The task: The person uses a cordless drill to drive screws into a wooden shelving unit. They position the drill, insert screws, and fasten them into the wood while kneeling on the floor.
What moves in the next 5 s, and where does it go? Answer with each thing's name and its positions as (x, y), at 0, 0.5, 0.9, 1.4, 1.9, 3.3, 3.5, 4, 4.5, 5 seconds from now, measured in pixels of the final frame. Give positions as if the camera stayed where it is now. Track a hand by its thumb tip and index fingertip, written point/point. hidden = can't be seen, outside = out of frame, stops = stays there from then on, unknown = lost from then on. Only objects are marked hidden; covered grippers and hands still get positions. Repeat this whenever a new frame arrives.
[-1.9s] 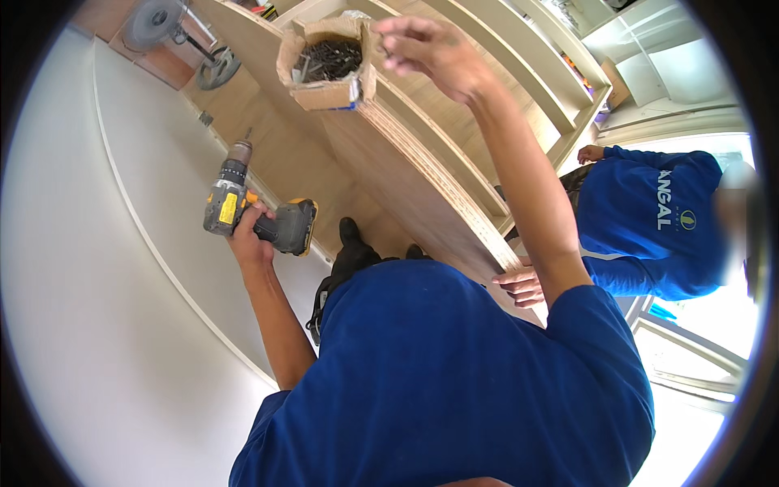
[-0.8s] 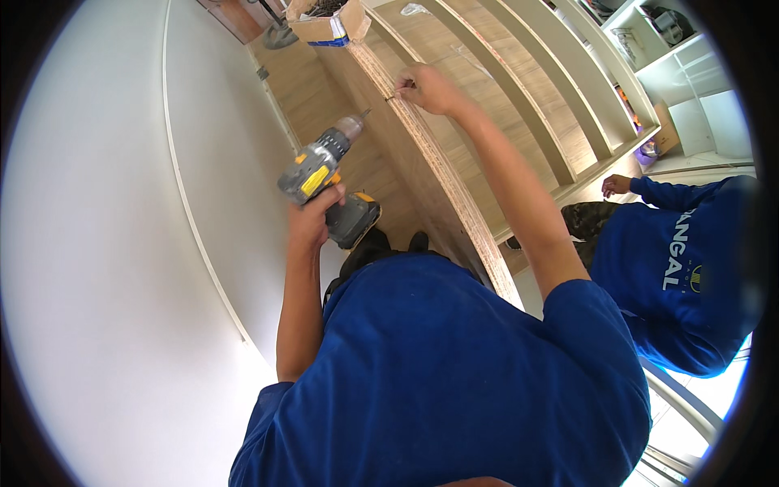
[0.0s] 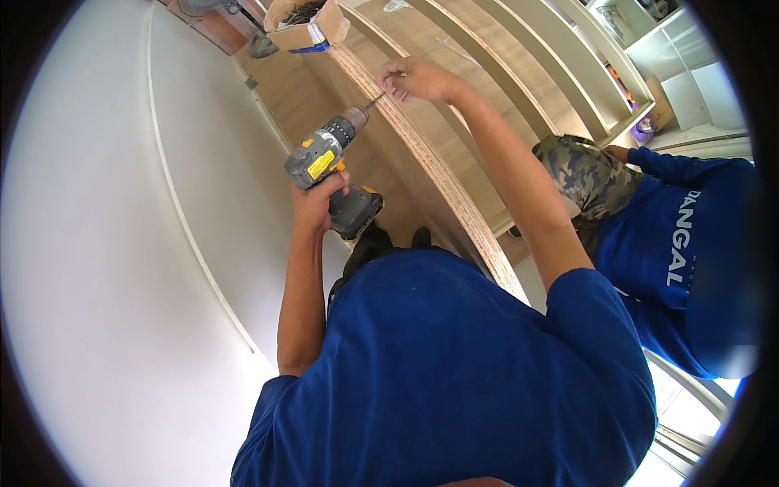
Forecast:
grey and yellow cordless drill: (324, 159) (318, 159) (284, 215) (327, 258) (326, 269) (304, 292) (317, 297) (294, 253) (240, 234) (217, 204)
black screw: (385, 93) hidden hidden hidden hidden (336, 244) hidden hidden hidden (304, 149)
left hand: (345, 175)/(340, 156) (347, 173)/(337, 157) (304, 218)/(297, 211) (335, 267)/(330, 267) (332, 274)/(331, 277) (314, 294)/(303, 294) (319, 298)/(311, 300) (301, 258)/(296, 261) (255, 246)/(249, 235) (229, 226)/(245, 199)
right hand: (384, 83)/(380, 85) (416, 62)/(413, 57) (285, 89)/(287, 78) (379, 210)/(379, 210) (363, 227)/(367, 226) (341, 241)/(340, 241) (337, 247)/(339, 247) (330, 246)/(330, 247) (284, 170)/(281, 172) (308, 147)/(300, 149)

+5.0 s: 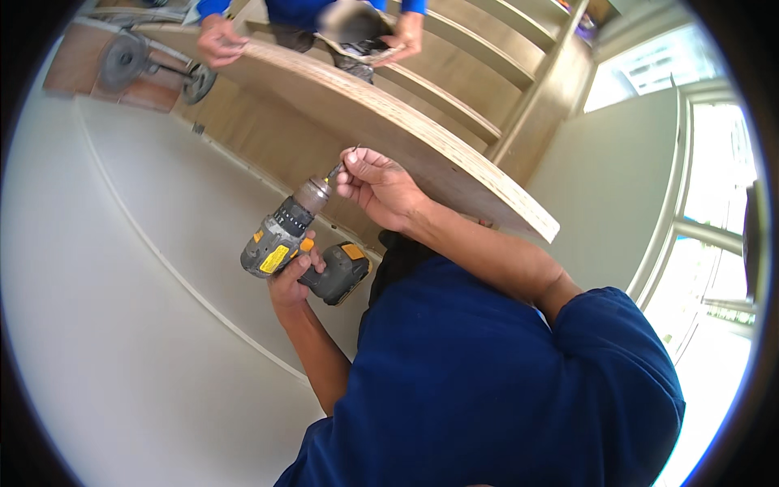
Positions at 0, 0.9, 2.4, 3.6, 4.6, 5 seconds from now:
grey and yellow cordless drill: (282, 247) (304, 238) stops
black screw: (348, 156) (341, 162) (361, 140) (354, 153) (347, 159) (338, 163)
left hand: (306, 260)/(306, 230) (327, 247)/(333, 230) (325, 250)/(329, 233) (329, 247)/(336, 231) stops
right hand: (351, 153)/(344, 158) (348, 151)/(345, 158) (355, 145)/(358, 145) (355, 142)/(344, 149) (351, 145)/(339, 154) (371, 192)/(363, 192)

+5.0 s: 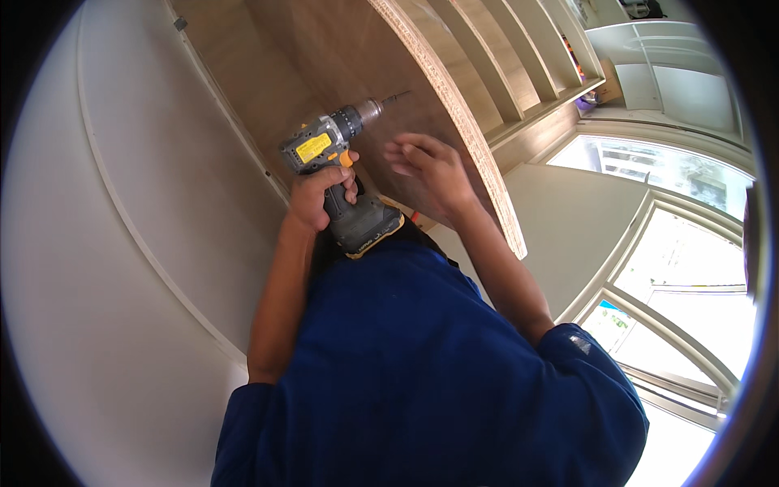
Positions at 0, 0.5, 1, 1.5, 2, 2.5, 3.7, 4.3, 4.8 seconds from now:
right hand: (414, 135)/(401, 132) (438, 111)/(460, 79) (442, 113)/(465, 82) (427, 98)/(409, 77) (428, 88)/(423, 89) (422, 88)/(423, 93) stops

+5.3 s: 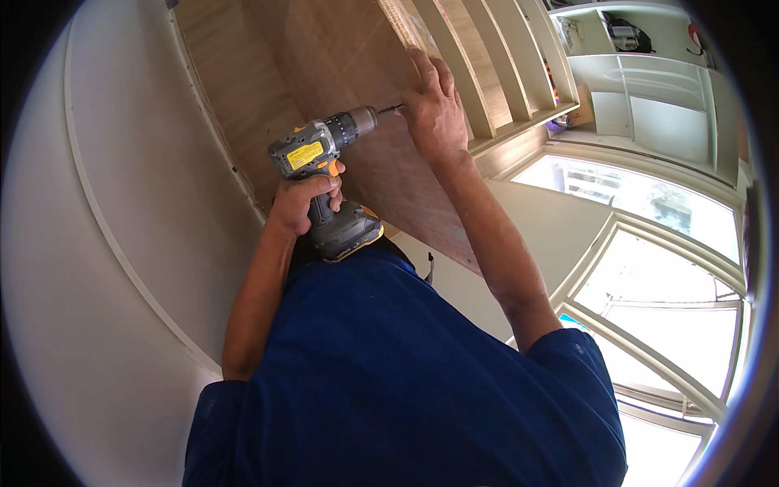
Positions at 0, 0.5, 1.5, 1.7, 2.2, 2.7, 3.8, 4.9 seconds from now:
right hand: (409, 108)/(407, 106) (422, 102)/(405, 66) (439, 96)/(443, 54) (441, 92)/(444, 51) (440, 90)/(440, 50) (442, 89)/(431, 59) (421, 110)/(412, 120) (419, 106)/(418, 109)

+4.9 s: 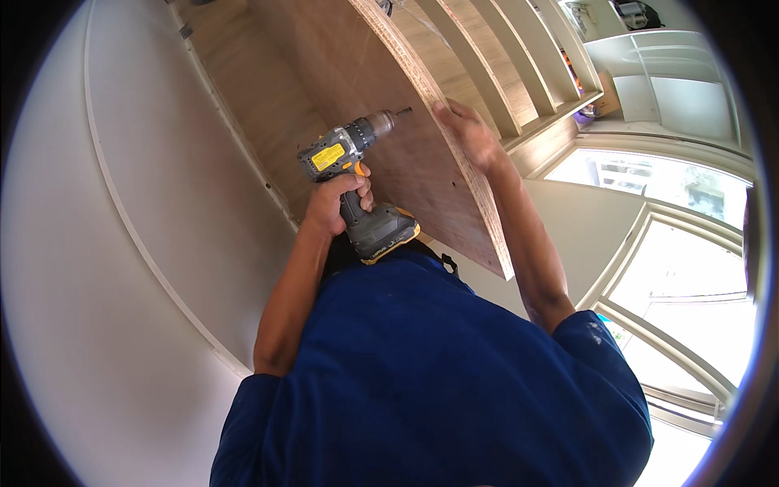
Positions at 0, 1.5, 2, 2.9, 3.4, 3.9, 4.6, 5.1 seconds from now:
grey and yellow cordless drill: (336, 155) (355, 176) (338, 177) (254, 183) (274, 169) (296, 163) (289, 171) (313, 157)
black screw: hidden hidden hidden hidden hidden (427, 66) (412, 51) (438, 56)
left hand: (359, 180)/(368, 170) (373, 203)/(378, 184) (354, 204)/(355, 184) (283, 202)/(283, 182) (299, 194)/(298, 173) (322, 191)/(322, 161) (315, 196)/(312, 169) (340, 179)/(339, 145)
right hand: (437, 106)/(439, 110) (431, 143)/(443, 118) (456, 133)/(471, 109) (385, 35)/(374, 28) (450, 44)/(434, 35) (433, 63)/(426, 67) (403, 61)/(404, 44) (446, 52)/(440, 48)

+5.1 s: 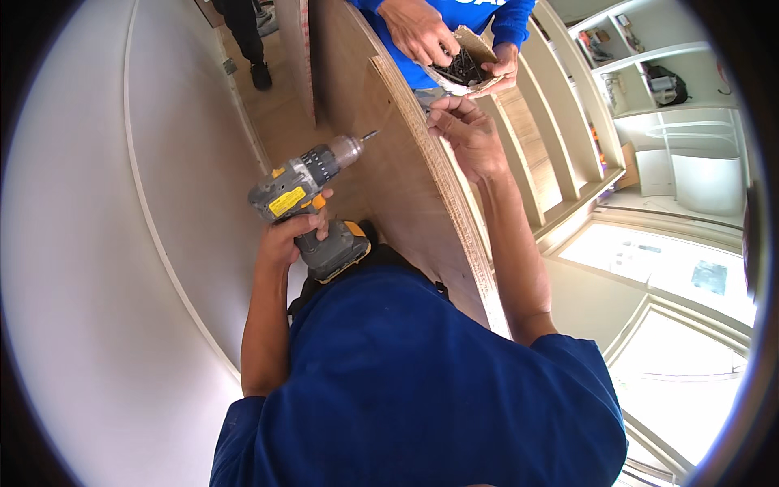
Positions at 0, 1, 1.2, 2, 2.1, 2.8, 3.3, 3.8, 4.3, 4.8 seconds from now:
grey and yellow cordless drill: (296, 194) (327, 196) (313, 204) (306, 205) (307, 196) (309, 198) (322, 199) stops
black screw: (428, 114) (414, 151) (409, 156) (393, 145) (394, 154) (394, 161) (405, 158) (404, 154) stops
left hand: (314, 219)/(324, 187) (337, 225)/(351, 197) (329, 230)/(346, 203) (325, 227)/(329, 203) (322, 221)/(333, 203) (323, 225)/(336, 210) (336, 225)/(353, 213) (335, 223)/(350, 211) (338, 226)/(352, 211) (341, 227)/(350, 213)
right hand: (436, 110)/(433, 106) (416, 139)/(416, 127) (418, 147)/(418, 135) (394, 144)/(388, 138) (396, 153)/(391, 146) (399, 161)/(399, 157) (407, 159)/(406, 153) (406, 156)/(402, 149) (446, 170)/(470, 146) (430, 162)/(460, 163)

